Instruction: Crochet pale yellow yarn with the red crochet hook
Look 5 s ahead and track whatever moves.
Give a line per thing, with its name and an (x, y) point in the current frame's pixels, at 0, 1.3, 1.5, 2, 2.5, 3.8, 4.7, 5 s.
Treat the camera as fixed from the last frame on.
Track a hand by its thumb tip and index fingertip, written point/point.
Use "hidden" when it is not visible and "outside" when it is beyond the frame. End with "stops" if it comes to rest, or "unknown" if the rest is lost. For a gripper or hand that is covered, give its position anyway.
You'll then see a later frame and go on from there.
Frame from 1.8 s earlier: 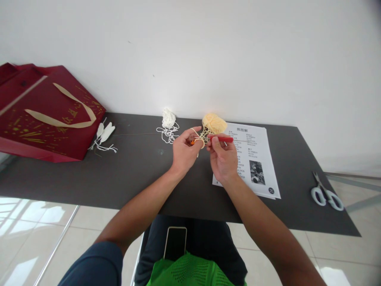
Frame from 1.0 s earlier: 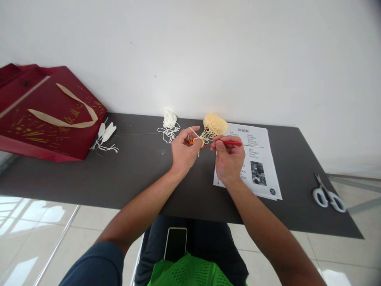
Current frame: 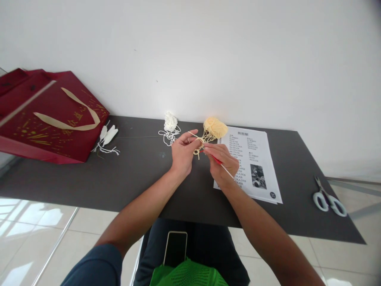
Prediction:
red crochet hook: (217, 161) (230, 143) (231, 143) (227, 142) (224, 142) (227, 142) stops
left hand: (202, 140)/(197, 131) (201, 146)/(203, 145) (202, 146)/(204, 134) (205, 144)/(204, 140) (205, 142)/(203, 130) (206, 142)/(205, 132) (201, 147)/(204, 141) (199, 147)/(204, 144)
right hand: (206, 153)/(203, 149) (219, 142)/(223, 142) (219, 142)/(223, 142) (219, 139)/(219, 139) (217, 140)/(217, 140) (218, 142)/(222, 140) (220, 143)/(223, 143) (221, 142)/(223, 143)

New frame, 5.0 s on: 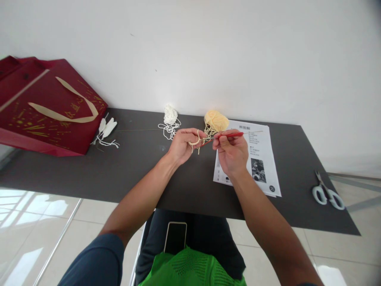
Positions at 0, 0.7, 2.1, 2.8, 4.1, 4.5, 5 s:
red crochet hook: (230, 135) (226, 134) (232, 140) (220, 154) (233, 137) (234, 134) (227, 134)
small pale yellow crochet piece: (196, 142) (203, 139) (202, 139) (201, 137) (202, 140) (202, 142) (203, 139)
left hand: (199, 140)/(205, 136) (210, 137)/(210, 130) (203, 136)/(203, 124) (203, 134)/(199, 124) (202, 139)/(206, 129) (205, 140)/(206, 129) (205, 135)/(204, 132)
right hand: (222, 135)/(224, 136) (219, 132)/(220, 132) (217, 138)/(224, 137) (207, 147)/(206, 143) (221, 135)/(225, 136) (224, 133)/(227, 134) (220, 131)/(219, 131)

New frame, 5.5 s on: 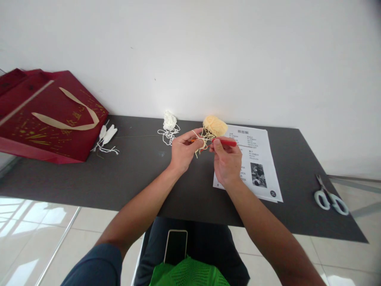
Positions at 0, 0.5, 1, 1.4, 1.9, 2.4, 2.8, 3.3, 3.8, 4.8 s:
red crochet hook: (225, 142) (224, 150) (222, 148) (219, 155) (220, 153) (225, 140) (228, 143) (229, 141) (229, 143) (224, 139)
small pale yellow crochet piece: (202, 145) (199, 144) (199, 144) (199, 144) (199, 143) (199, 145) (198, 146) (197, 148) (194, 148) (202, 144)
left hand: (206, 140)/(203, 129) (202, 138)/(199, 128) (201, 139)/(200, 128) (202, 138)/(200, 128) (200, 137)/(201, 129) (202, 140)/(202, 131) (202, 142)/(203, 133) (200, 146)/(205, 139) (197, 148)/(205, 144) (207, 142)/(208, 138)
right hand: (215, 139)/(217, 139) (211, 147)/(213, 142) (210, 145)/(212, 140) (207, 149)/(207, 144) (206, 149)/(208, 143) (216, 139)/(217, 139) (215, 142)/(220, 141) (217, 142)/(221, 142) (214, 144)/(220, 143) (218, 138)/(220, 138)

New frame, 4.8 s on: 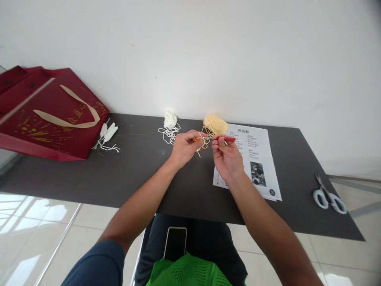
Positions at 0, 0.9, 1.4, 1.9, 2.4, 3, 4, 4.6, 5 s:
red crochet hook: (224, 138) (220, 140) (227, 137) (221, 140) (221, 141) (225, 139) (227, 146) (217, 158) (217, 157)
small pale yellow crochet piece: (202, 143) (206, 142) (211, 140) (205, 143) (204, 144) (203, 144) (201, 144) (200, 142) (201, 140)
left hand: (207, 140)/(208, 137) (211, 141)/(205, 130) (216, 140)/(211, 130) (209, 143)/(206, 129) (206, 142)/(204, 129) (204, 143)/(205, 131) (201, 140)/(201, 133) (201, 138)/(197, 130) (203, 138)/(201, 127)
right hand: (218, 137)/(220, 137) (213, 139)/(214, 138) (217, 137)/(221, 135) (210, 141)/(216, 138) (211, 140)/(215, 138) (217, 138)/(219, 139) (213, 144)/(217, 142) (207, 152)/(204, 148) (206, 150)/(205, 146)

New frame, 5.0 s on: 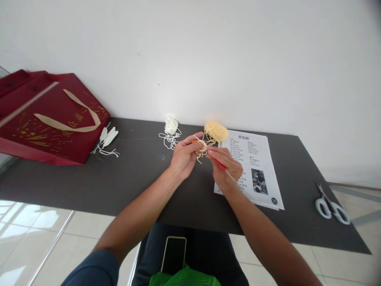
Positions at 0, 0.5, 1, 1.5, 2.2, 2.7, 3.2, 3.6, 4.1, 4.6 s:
red crochet hook: (220, 164) (229, 152) (232, 150) (230, 145) (225, 147) (226, 156) (225, 155) (220, 168) (225, 146) (229, 146)
left hand: (205, 145)/(203, 134) (208, 148)/(206, 136) (202, 149)/(205, 139) (208, 149)/(207, 144) (205, 146)/(204, 135) stops
right hand: (208, 157)/(207, 153) (216, 149)/(219, 148) (219, 148)/(222, 148) (221, 144)/(223, 144) (217, 145)/(218, 144) (214, 150)/(214, 146) (213, 151)/(213, 146) (208, 158)/(207, 152) (217, 145)/(221, 146) (224, 143)/(227, 144)

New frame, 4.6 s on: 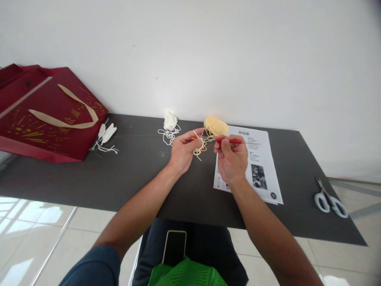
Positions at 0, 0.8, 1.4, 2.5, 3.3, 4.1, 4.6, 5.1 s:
red crochet hook: (229, 141) (231, 140) (229, 142) (220, 141) (220, 142) (225, 141) stops
small pale yellow crochet piece: (200, 146) (198, 148) (194, 149) (204, 145) (206, 145) stops
left hand: (204, 141)/(203, 129) (202, 148)/(206, 140) (197, 148)/(205, 145) (208, 144)/(205, 129) (208, 144)/(204, 130) (215, 149)/(210, 131) (212, 149)/(210, 135) (205, 146)/(207, 136)
right hand: (224, 138)/(227, 140) (225, 138)/(230, 140) (224, 139)/(228, 141) (218, 138)/(219, 141) (211, 143)/(218, 141) (215, 142)/(223, 140) stops

